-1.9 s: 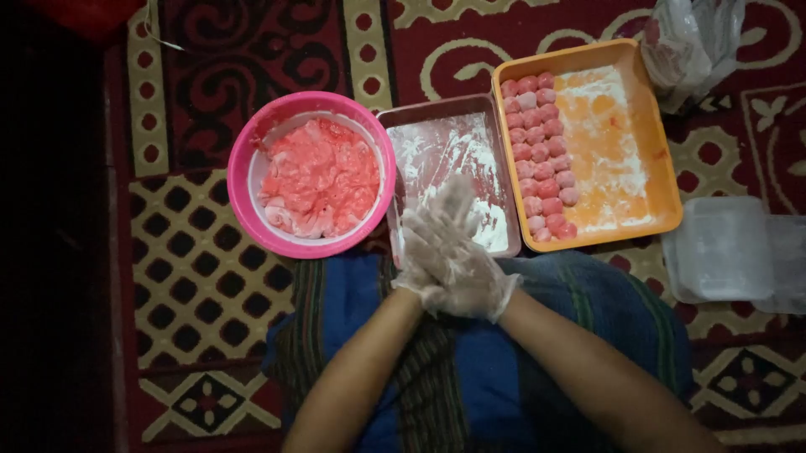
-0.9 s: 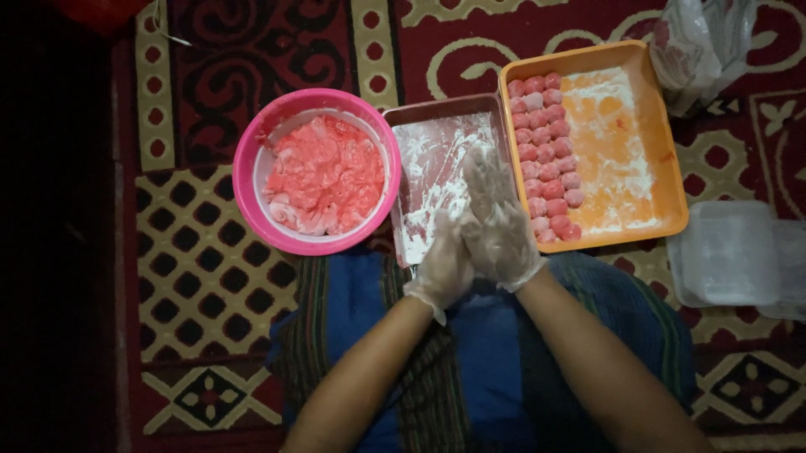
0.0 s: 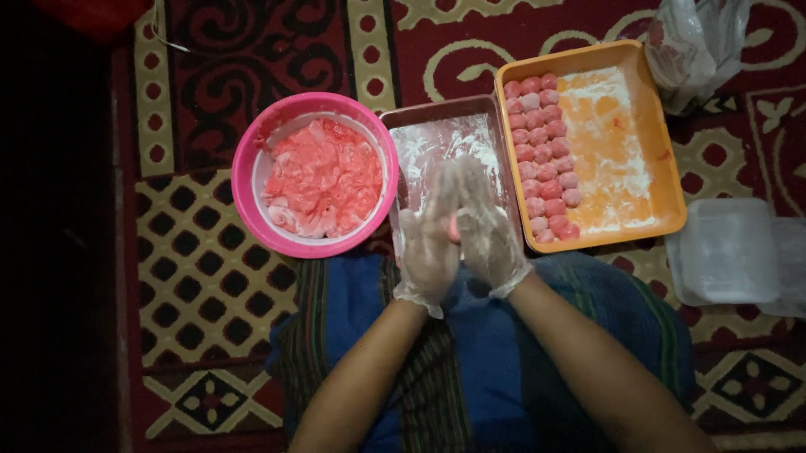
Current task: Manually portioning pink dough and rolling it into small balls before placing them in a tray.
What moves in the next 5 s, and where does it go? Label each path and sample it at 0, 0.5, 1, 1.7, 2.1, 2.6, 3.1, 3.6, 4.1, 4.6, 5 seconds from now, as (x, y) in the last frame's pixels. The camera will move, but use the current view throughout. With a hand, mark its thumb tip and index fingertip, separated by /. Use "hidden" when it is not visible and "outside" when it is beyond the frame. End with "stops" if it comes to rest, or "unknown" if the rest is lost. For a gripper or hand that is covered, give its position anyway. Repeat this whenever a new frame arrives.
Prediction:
small pink dough ball: (453, 229) hidden hidden hidden hidden hidden hidden hidden hidden hidden (482, 217)
left hand: (427, 221)/(432, 189) (477, 243)/(476, 207) (488, 225)/(469, 171) (526, 256)/(522, 195) (539, 292)/(540, 221) (530, 257)/(515, 196) (486, 212)/(472, 169) (398, 194)/(453, 174) (433, 204)/(475, 176) (449, 219)/(464, 190) (479, 212)/(491, 183)
right hand: (452, 222)/(464, 170) (447, 245)/(458, 182) (478, 217)/(447, 214) (525, 182)/(469, 177) (551, 177)/(473, 169) (558, 178)/(481, 171) (532, 193)/(461, 168) (426, 246)/(423, 210) (457, 209)/(464, 160) (443, 224)/(434, 185) (472, 177)/(501, 136)

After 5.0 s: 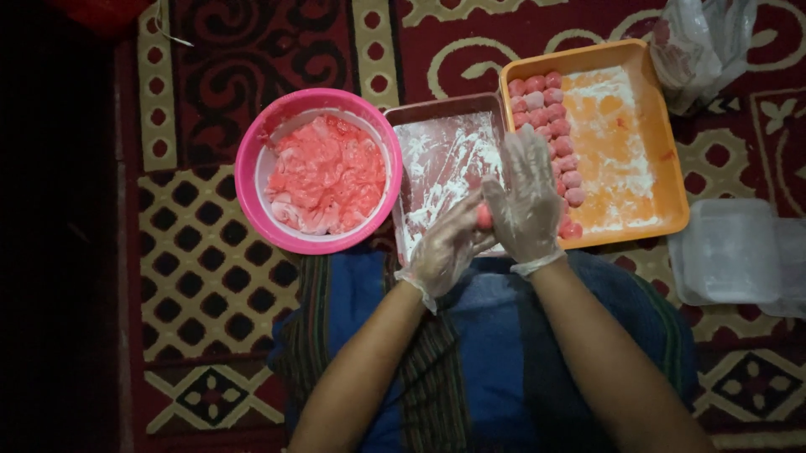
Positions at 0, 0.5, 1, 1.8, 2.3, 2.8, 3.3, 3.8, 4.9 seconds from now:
small pink dough ball: (484, 218) (468, 196) (470, 194) (510, 192) (601, 179) (598, 199) (586, 209) (582, 208) (579, 212)
left hand: (480, 213)/(493, 184) (466, 200)/(471, 179) (459, 202)/(459, 184) (421, 185)/(444, 173) (409, 182)/(431, 171) stops
right hand: (473, 177)/(503, 137) (469, 199)/(476, 180) (457, 208)/(471, 176) (511, 194)/(511, 161) (616, 177)/(609, 162) (595, 204)/(604, 189) (586, 214)/(594, 198) (586, 212)/(590, 198) (587, 206)/(598, 213)

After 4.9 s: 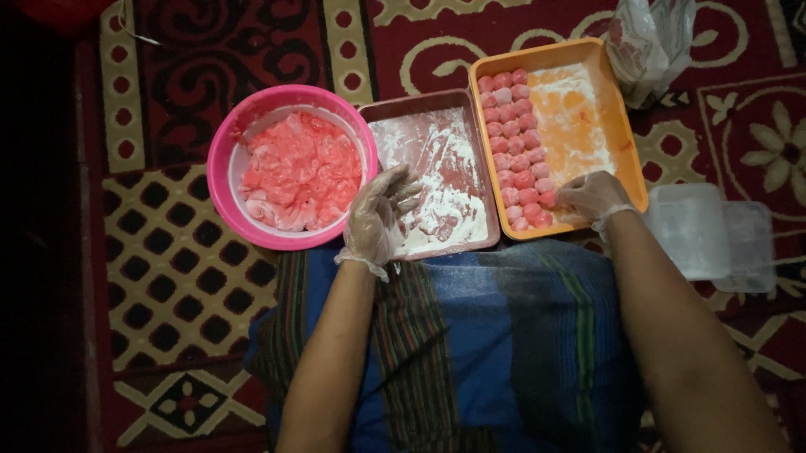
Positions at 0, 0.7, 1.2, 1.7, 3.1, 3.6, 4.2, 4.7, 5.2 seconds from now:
left hand: (380, 179)/(403, 165) (381, 174)/(397, 164) (335, 191)/(336, 183) (319, 204)/(321, 200) (297, 197)/(300, 192) (317, 191)/(313, 189) (313, 186)/(312, 186) (321, 197)/(314, 187) (309, 187)/(309, 180)
right hand: (555, 198)/(565, 205) (549, 189)/(565, 201) (386, 217)/(390, 214) (336, 209)/(346, 209) (316, 199)/(333, 188) (317, 185)/(320, 182) (319, 196)/(318, 184) (324, 184)/(317, 172) (322, 195)/(319, 183)

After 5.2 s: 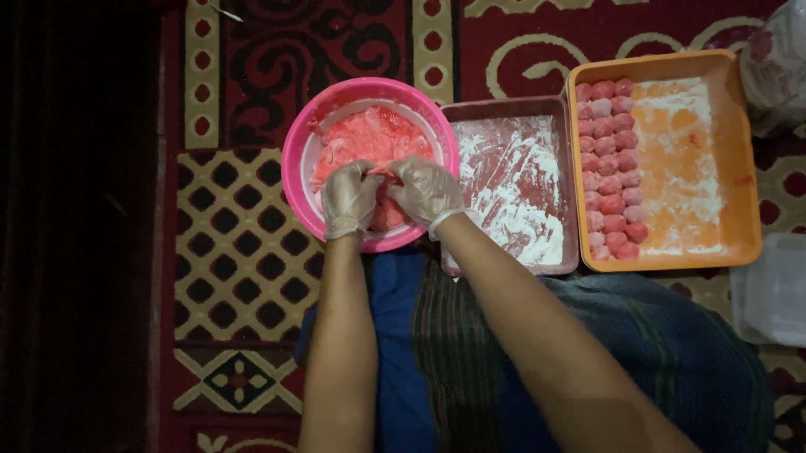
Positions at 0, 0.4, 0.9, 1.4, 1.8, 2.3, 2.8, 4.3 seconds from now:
left hand: (378, 178)/(378, 171) (388, 189)/(380, 173) (381, 176)/(379, 172) (367, 168)/(367, 158) (386, 188)/(381, 177) (376, 180)/(377, 170) (383, 177)/(374, 167) (376, 175)/(382, 163)

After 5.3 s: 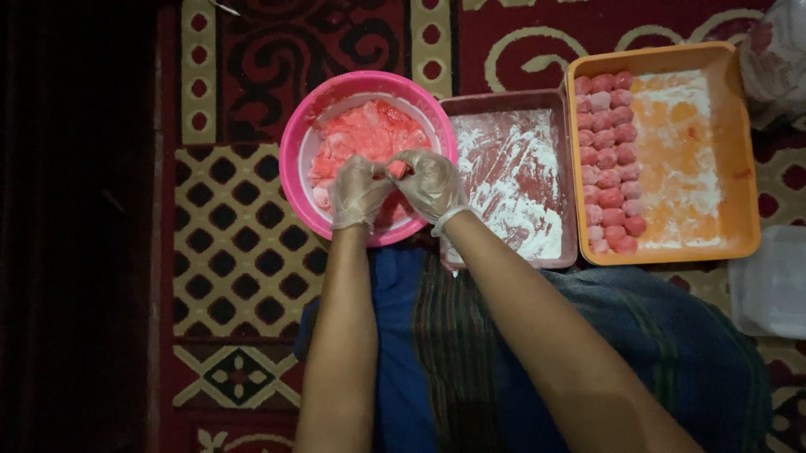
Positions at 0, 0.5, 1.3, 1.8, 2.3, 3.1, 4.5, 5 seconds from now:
piece of pink dough: (397, 169) (408, 165) (537, 219) (528, 221) (524, 209) (527, 208) (525, 203) (531, 207)
left hand: (391, 180)/(392, 182) (391, 180)/(388, 178) (485, 202)/(474, 203) (524, 222)/(518, 209) (525, 219)/(511, 195) (534, 221)/(527, 202) (537, 226)/(519, 194) (535, 219)/(528, 198)
right hand: (392, 176)/(390, 165) (396, 179)/(399, 168) (521, 234)/(524, 212) (520, 231)/(525, 195) (523, 221)/(533, 195) (541, 212)/(538, 193) (544, 205)/(535, 195) (524, 213)/(539, 189)

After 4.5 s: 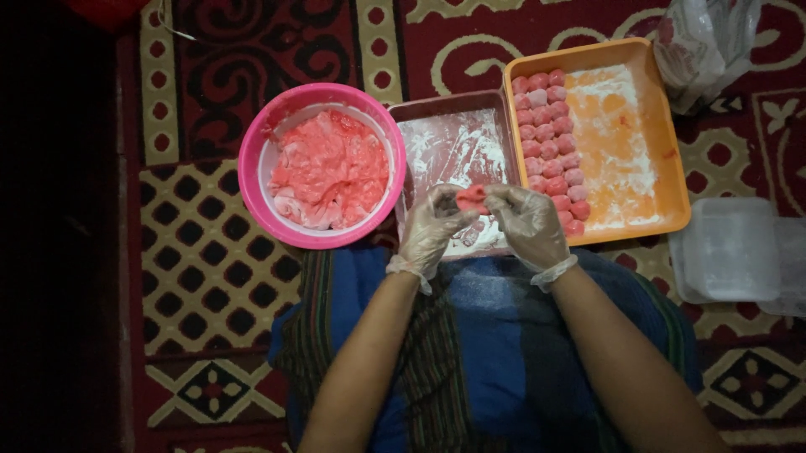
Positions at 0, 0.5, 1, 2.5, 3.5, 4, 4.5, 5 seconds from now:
piece of pink dough: (472, 199) (477, 202) (479, 211) (468, 207) (468, 205) (468, 210) (470, 224) (476, 220)
left hand: (485, 219)/(467, 191) (482, 212)/(474, 193) (481, 208)/(478, 201) (458, 192)/(462, 194) (468, 205)/(467, 195) (480, 213)/(469, 199) stops
right hand: (489, 198)/(480, 189) (470, 208)/(483, 184) (486, 197)/(482, 200) (476, 212)/(468, 200) (482, 205)/(480, 198) (487, 209)/(476, 195) (465, 218)/(474, 202) (483, 202)/(481, 210)

